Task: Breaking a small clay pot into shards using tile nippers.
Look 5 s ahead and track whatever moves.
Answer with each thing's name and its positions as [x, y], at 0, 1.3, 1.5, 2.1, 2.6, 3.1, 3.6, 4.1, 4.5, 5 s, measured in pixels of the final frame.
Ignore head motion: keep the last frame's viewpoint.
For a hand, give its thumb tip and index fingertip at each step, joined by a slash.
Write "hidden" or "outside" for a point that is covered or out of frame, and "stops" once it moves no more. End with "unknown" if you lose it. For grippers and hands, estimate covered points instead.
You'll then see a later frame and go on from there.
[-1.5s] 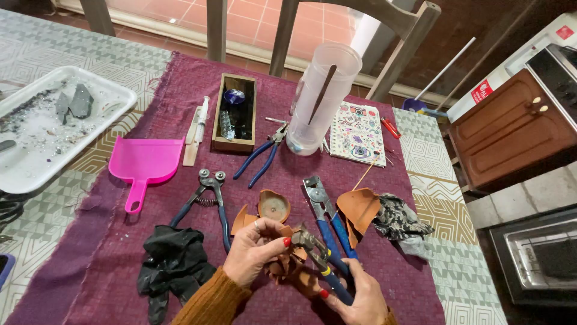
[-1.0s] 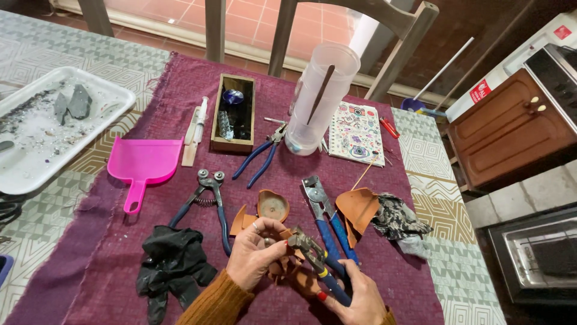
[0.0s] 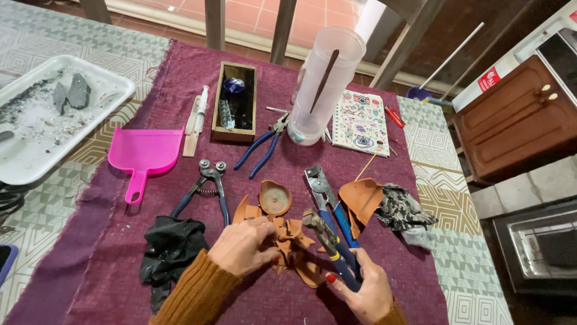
tile nippers with navy and yellow handles: [333, 247] [320, 251] [320, 250] [327, 247] [326, 249] [322, 250] [319, 252] [317, 254] [318, 254] [350, 236]
left hand: [276, 251]/[272, 235] [283, 231]/[284, 224] [282, 229]/[283, 224] [278, 226]/[279, 220] [275, 225]/[283, 218] [276, 222]/[280, 225] [278, 225]/[280, 227] [281, 229]/[287, 231] [281, 227]/[286, 229] [288, 244]/[297, 230]
right hand: [327, 277]/[343, 257] [323, 285]/[335, 251] [324, 286]/[332, 255] [325, 278]/[337, 256] [328, 283]/[340, 253] [329, 287]/[340, 249] [326, 293]/[334, 250] [326, 294]/[333, 253] [322, 289]/[331, 255] [341, 263]/[352, 249]

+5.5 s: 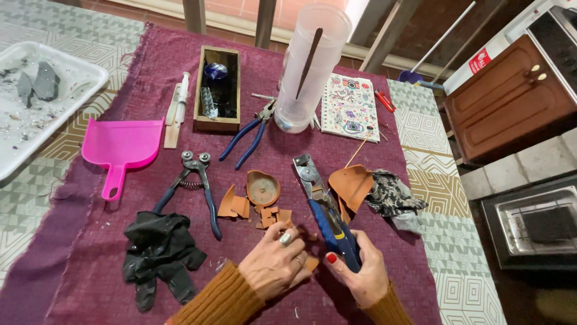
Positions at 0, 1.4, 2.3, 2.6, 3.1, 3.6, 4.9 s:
tile nippers with navy and yellow handles: [335, 228] [313, 239] [311, 242] [314, 240] [317, 236] [313, 239] [313, 238]
broad curved terracotta shard: [309, 264] [270, 207] [275, 209] [272, 205] [270, 208] [273, 212] [274, 212]
left hand: [309, 277]/[304, 258] [260, 210]/[265, 192] [265, 214]/[270, 194] [263, 211]/[267, 193] [264, 215]/[266, 199] [269, 222]/[274, 205] [264, 215]/[270, 201]
right hand: [328, 255]/[338, 240] [315, 275]/[328, 239] [314, 277]/[324, 249] [317, 272]/[328, 260] [315, 268]/[328, 239] [315, 274]/[327, 239] [316, 274]/[327, 238]

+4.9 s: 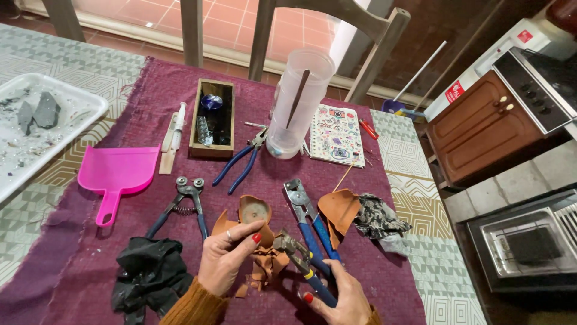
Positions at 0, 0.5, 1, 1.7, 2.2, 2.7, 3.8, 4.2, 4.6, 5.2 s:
tile nippers with navy and yellow handles: [304, 262] [303, 263] [301, 263] [301, 259] [303, 257] [301, 258] [305, 261] [305, 259] [315, 252] [310, 257]
left hand: [256, 240]/[261, 225] [264, 243]/[267, 226] [261, 241]/[265, 226] [253, 236]/[253, 214] [249, 230]/[253, 220] [251, 234]/[257, 228] [266, 246]/[268, 229] [265, 244]/[267, 229] [265, 245]/[259, 214] [263, 245]/[259, 227]
right hand: [307, 298]/[318, 261] [308, 299]/[317, 263] [305, 299]/[315, 269] [305, 294]/[316, 267] [311, 284]/[331, 249] [308, 284]/[332, 246] [315, 297]/[321, 261] [314, 295]/[319, 268] [312, 284]/[327, 257] [312, 293]/[324, 257]

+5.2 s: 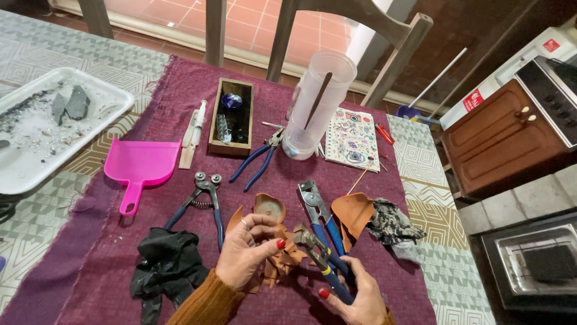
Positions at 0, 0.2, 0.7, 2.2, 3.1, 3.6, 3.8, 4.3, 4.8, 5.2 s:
tile nippers with navy and yellow handles: [323, 258] [318, 258] [315, 262] [324, 255] [341, 250] [336, 252] [333, 255] [329, 255] stops
angular terracotta shard: hidden hidden hidden hidden hidden [290, 244] [280, 231] [287, 236] stops
left hand: [279, 242]/[275, 224] [279, 241]/[282, 229] [281, 246]/[287, 235] [268, 228]/[282, 223] [289, 246]/[291, 238] [290, 248]/[291, 226] [273, 238]/[277, 218] [280, 244]/[286, 229] [280, 244]/[283, 218] [279, 241]/[273, 227]
right hand: [323, 294]/[337, 259] [321, 296]/[334, 260] [318, 298]/[331, 265] [323, 286]/[343, 255] [339, 279]/[350, 255] [330, 283]/[346, 258] [329, 287]/[344, 260] [327, 287]/[342, 259] stops

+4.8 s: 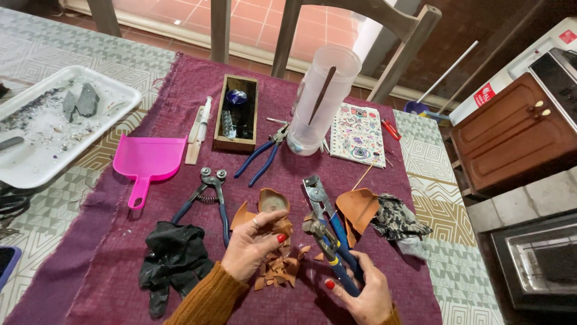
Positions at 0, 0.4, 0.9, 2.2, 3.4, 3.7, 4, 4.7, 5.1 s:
tile nippers with navy and yellow handles: [331, 251] [328, 252] [328, 252] [324, 254] [320, 260] stops
left hand: [282, 239]/[285, 214] [281, 236]/[276, 222] [279, 235]/[276, 211] [278, 233]/[283, 223] [281, 237]/[285, 226] [281, 236]/[285, 226] [279, 235]/[283, 225] [280, 236]/[284, 225] [285, 243]/[290, 227]
right hand: [329, 283]/[344, 255] [326, 284]/[342, 253] [326, 284]/[344, 254] [324, 290]/[337, 254] [321, 293]/[333, 259] [323, 295]/[332, 265] [322, 291]/[330, 271] [323, 293]/[335, 258] [322, 292]/[333, 258]

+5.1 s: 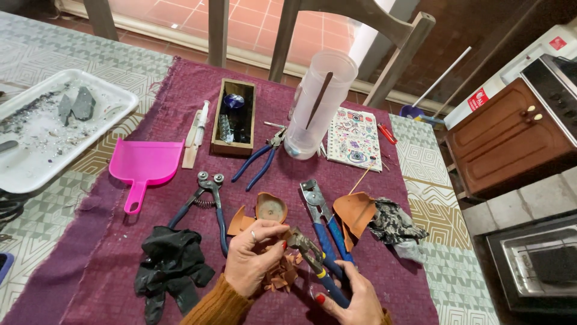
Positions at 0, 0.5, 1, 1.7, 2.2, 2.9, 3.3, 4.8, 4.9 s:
tile nippers with navy and yellow handles: [316, 262] [316, 262] [316, 262] [332, 258] [333, 254] [322, 260] [316, 264] [324, 260] [323, 261]
left hand: [282, 246]/[287, 231] [281, 247]/[285, 230] [280, 247]/[283, 234] [292, 264]/[291, 254] [290, 259]/[289, 250] [275, 240]/[279, 228] [281, 246]/[284, 232] [278, 244]/[277, 234] [275, 239]/[276, 231]
right hand: [319, 296]/[329, 262] [320, 299]/[329, 267] [317, 298]/[334, 267] [327, 288]/[346, 256] [327, 286]/[346, 256] [321, 297]/[336, 259] [318, 301]/[330, 264] stops

